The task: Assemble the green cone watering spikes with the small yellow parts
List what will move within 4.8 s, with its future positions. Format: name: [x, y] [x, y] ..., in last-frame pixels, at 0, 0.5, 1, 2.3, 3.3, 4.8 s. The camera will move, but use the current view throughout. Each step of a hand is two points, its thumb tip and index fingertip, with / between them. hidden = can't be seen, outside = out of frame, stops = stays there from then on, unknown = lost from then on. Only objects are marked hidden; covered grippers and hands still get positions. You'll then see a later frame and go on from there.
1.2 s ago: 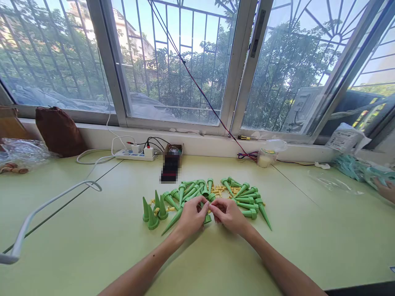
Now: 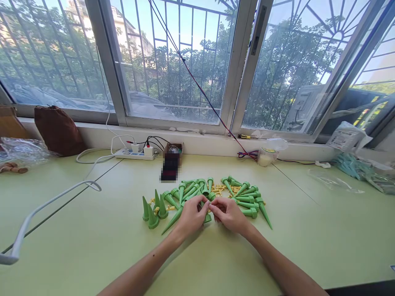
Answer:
right hand: [209, 206]/[211, 214] [209, 207]/[211, 214] [209, 207]/[210, 213] [208, 204]/[217, 220] [208, 207]/[209, 214] [209, 207]/[214, 219]

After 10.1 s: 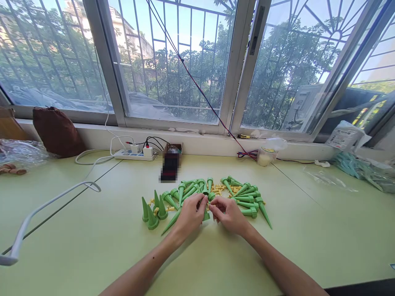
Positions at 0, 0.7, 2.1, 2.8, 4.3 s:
right hand: [208, 205]/[211, 213] [208, 204]/[211, 213] [208, 208]/[213, 214] [209, 204]/[217, 219] [207, 207]/[209, 210]

